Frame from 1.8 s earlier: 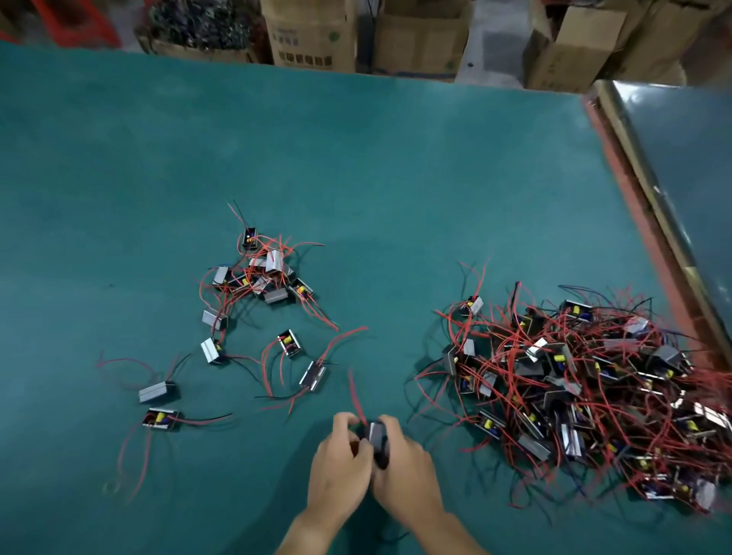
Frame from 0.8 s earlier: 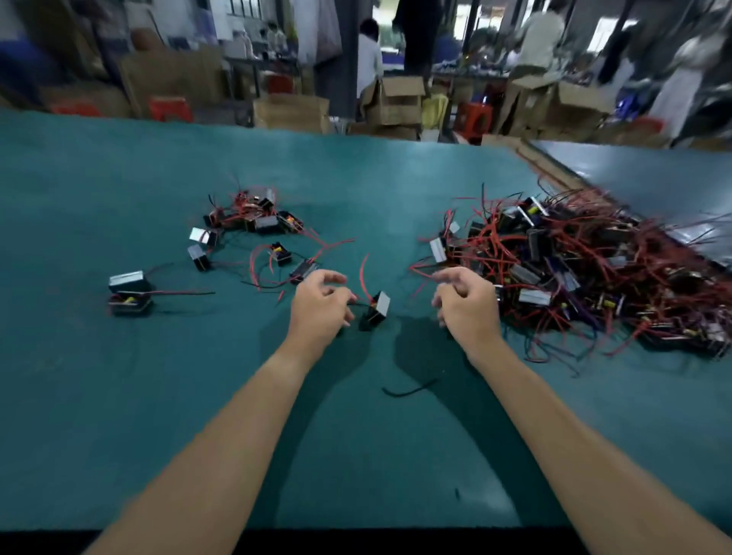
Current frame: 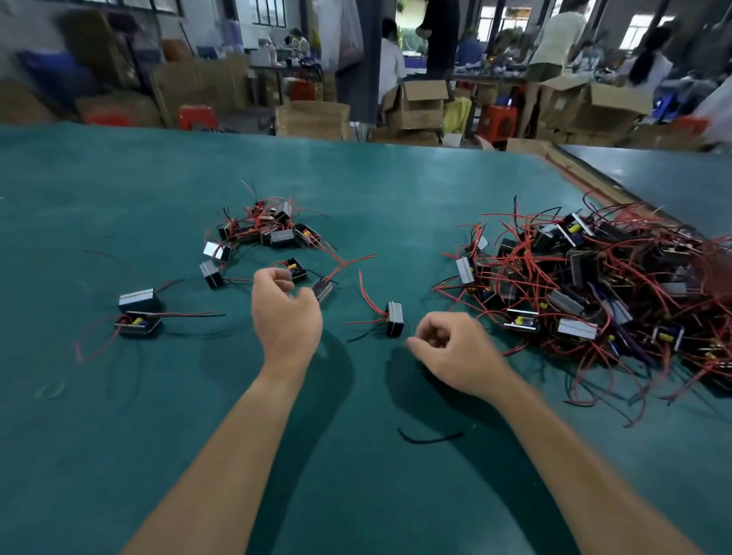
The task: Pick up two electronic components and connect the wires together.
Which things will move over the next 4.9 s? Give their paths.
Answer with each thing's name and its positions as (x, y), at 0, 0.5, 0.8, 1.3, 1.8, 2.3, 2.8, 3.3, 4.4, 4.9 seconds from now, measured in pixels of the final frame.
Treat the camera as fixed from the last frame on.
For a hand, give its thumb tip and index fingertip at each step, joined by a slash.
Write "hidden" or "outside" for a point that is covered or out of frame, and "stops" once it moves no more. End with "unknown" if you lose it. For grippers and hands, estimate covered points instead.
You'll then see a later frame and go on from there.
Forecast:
black and silver module with red wires: (393, 318) (393, 318) (409, 321) (420, 299) (424, 300) (420, 320) (422, 324) (435, 323) (433, 327) (437, 332)
black and silver module with red wires: (323, 289) (346, 302) (365, 309) (365, 298) (364, 298) (369, 296) (373, 307) (380, 305) (373, 308) (373, 304)
left hand: (298, 291)/(292, 275) (342, 321)/(351, 305) (360, 324)/(370, 310) (334, 328)/(365, 282) (364, 336)/(372, 323) (374, 315)/(384, 317) (372, 293)/(387, 310) (384, 316)/(386, 318) (384, 321)/(391, 296) (381, 318)/(385, 321)
right hand: (408, 343)/(422, 351) (405, 334)/(404, 285) (405, 341)/(398, 309) (428, 336)/(400, 321) (412, 331)/(409, 330) (424, 306)/(422, 304) (439, 296)/(434, 297) (464, 285)/(464, 292) (475, 314)/(457, 296) (414, 331)/(420, 337)

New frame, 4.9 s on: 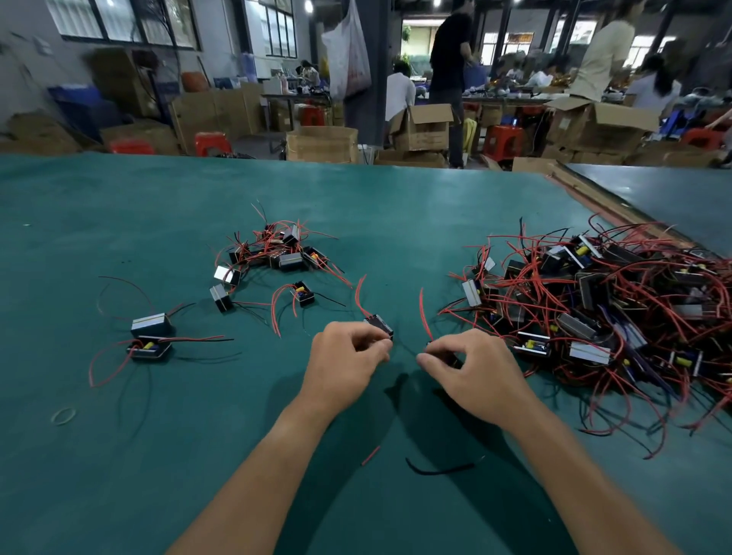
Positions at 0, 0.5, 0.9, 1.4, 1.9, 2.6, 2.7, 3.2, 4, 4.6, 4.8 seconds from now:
black and silver module with red wires: (444, 357) (438, 356) (436, 350) (431, 360) (431, 370) (433, 365) (434, 362) (426, 373) (428, 379) stops
left hand: (386, 342)/(391, 345) (387, 329)/(397, 336) (381, 317)/(377, 327) (402, 330)/(397, 340) (407, 333)/(400, 344) (427, 404)/(428, 367) (421, 397)/(430, 377) (405, 345)/(394, 338) (418, 347)/(425, 350) (419, 350)/(421, 354) (419, 352)/(413, 355)
right hand: (420, 356)/(426, 362) (444, 356)/(448, 353) (429, 366)/(436, 369) (424, 366)/(423, 367) (421, 358)/(430, 356) (437, 346)/(437, 347) (436, 344)/(437, 347) (421, 370)/(424, 368) (421, 361)/(424, 363) (422, 357)/(427, 359) (421, 358)/(424, 355)

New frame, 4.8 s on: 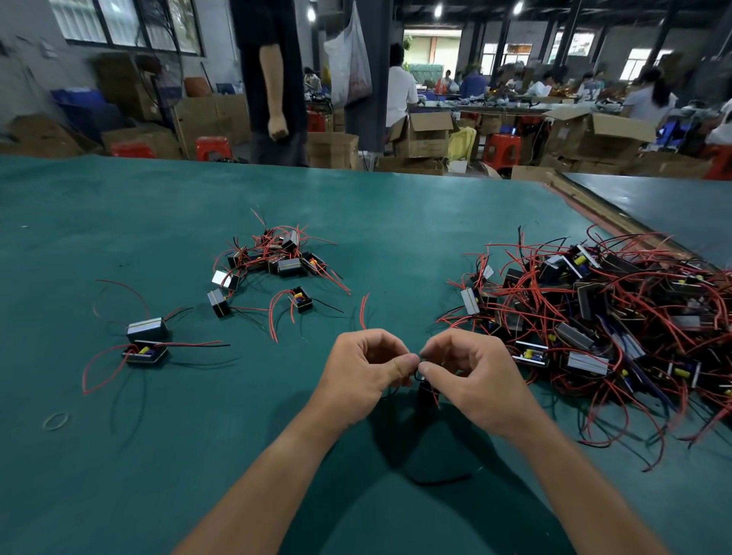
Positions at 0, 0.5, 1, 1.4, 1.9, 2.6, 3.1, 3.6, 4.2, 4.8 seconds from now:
black and silver module with red wires: hidden hidden hidden hidden (387, 376) (395, 361) stops
left hand: (417, 360)/(411, 363) (417, 357)/(416, 365) (415, 362)/(416, 358) (398, 346)/(407, 348) (379, 398)/(405, 372) (409, 353)/(401, 345) (407, 351)/(415, 357) (416, 356)/(415, 364) (414, 347)/(419, 354) (416, 360)/(413, 348)
right hand: (419, 366)/(422, 364) (417, 368)/(421, 371) (422, 361)/(427, 351) (419, 384)/(415, 377) (430, 366)/(430, 364) (415, 372)/(423, 384) (420, 361)/(410, 348) (424, 358)/(425, 367) (415, 367)/(405, 362) (422, 358)/(427, 359)

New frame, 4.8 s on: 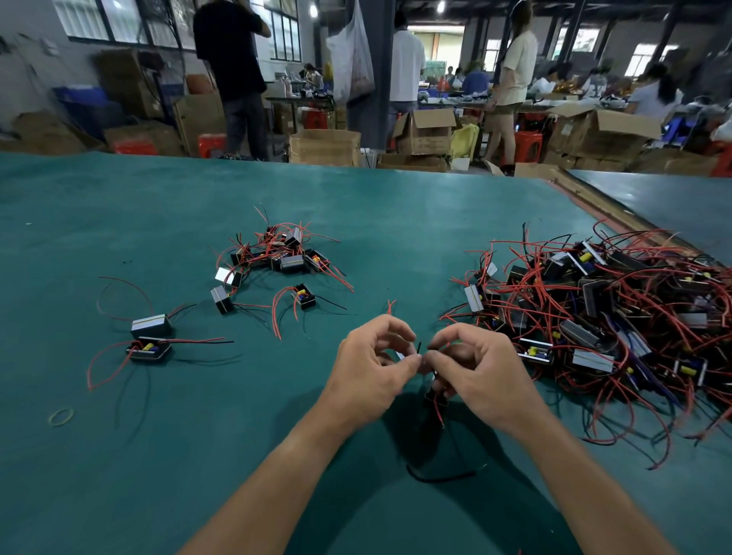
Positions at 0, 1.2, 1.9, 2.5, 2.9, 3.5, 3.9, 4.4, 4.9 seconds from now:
black and silver module with red wires: (437, 391) (432, 394) (432, 389) (432, 388) (432, 389) (429, 390) (425, 392) (425, 394) (416, 396)
black and silver module with red wires: (398, 355) (413, 345) stops
left hand: (420, 357)/(417, 345) (426, 370)/(432, 366) (421, 356)/(428, 360) (431, 362)/(435, 362) (426, 365)/(429, 362) (420, 361)/(424, 368) (419, 370)/(418, 376) (421, 361)/(423, 374) (415, 358)/(416, 368)
right hand: (426, 355)/(430, 356) (426, 355)/(421, 354) (427, 351)/(431, 354) (430, 351)/(429, 346) (429, 359)/(427, 359) (430, 366)/(431, 374) (419, 371)/(419, 371) (424, 370)/(431, 374) (423, 356)/(425, 364)

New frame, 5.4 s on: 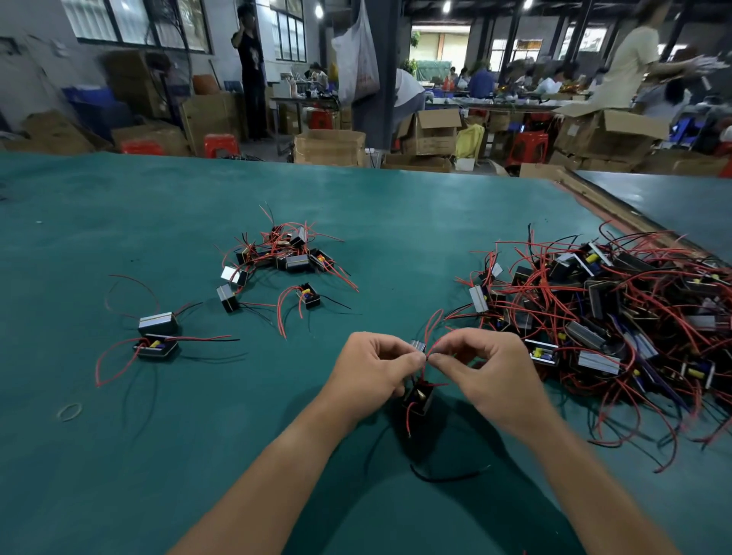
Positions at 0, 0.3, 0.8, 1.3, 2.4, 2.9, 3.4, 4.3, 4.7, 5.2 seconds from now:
left hand: (420, 356)/(422, 366) (420, 357)/(422, 367) (423, 359)/(425, 368) (419, 361)/(419, 370) (420, 369)/(420, 377) (427, 369)/(428, 377) (424, 361)/(422, 371) (396, 337)/(394, 352) (396, 338)/(401, 350) (422, 365)/(419, 366)
right hand: (428, 357)/(431, 360) (424, 361)/(428, 359) (435, 369)/(436, 374) (428, 367)/(425, 365) (425, 371)/(425, 375) (429, 374)/(440, 384) (428, 360)/(434, 376) (410, 390)/(408, 390) (411, 369)/(411, 376) (438, 338)/(430, 348)

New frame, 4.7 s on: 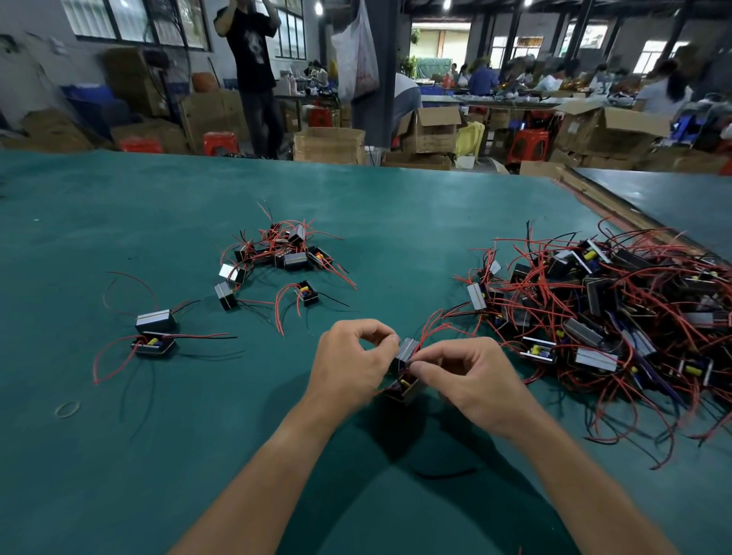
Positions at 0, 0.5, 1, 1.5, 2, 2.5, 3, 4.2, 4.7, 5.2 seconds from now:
black and silver module with red wires: (405, 388) (412, 391) (410, 390) (414, 397) (417, 404) (417, 406) (422, 408) (426, 404) stops
black and silver module with red wires: (406, 352) (411, 347) (411, 352) (417, 356) (413, 349) (404, 351) (386, 364) hidden hidden hidden
left hand: (394, 336)/(398, 347) (419, 363)/(416, 363) (411, 349)/(410, 355) (399, 339)/(412, 334) (411, 361)/(431, 356) (414, 360)/(395, 357) (393, 366)/(411, 362) (395, 353)/(402, 341) (412, 343)/(418, 333) (418, 351)/(430, 324)
right hand: (409, 366)/(408, 374) (435, 336)/(428, 346) (441, 331)/(429, 339) (442, 336)/(440, 359) (449, 331)/(447, 355) (447, 330)/(446, 354) (457, 338)/(453, 362) (423, 445)/(422, 443) (429, 362)/(432, 373) (432, 347)/(431, 362)

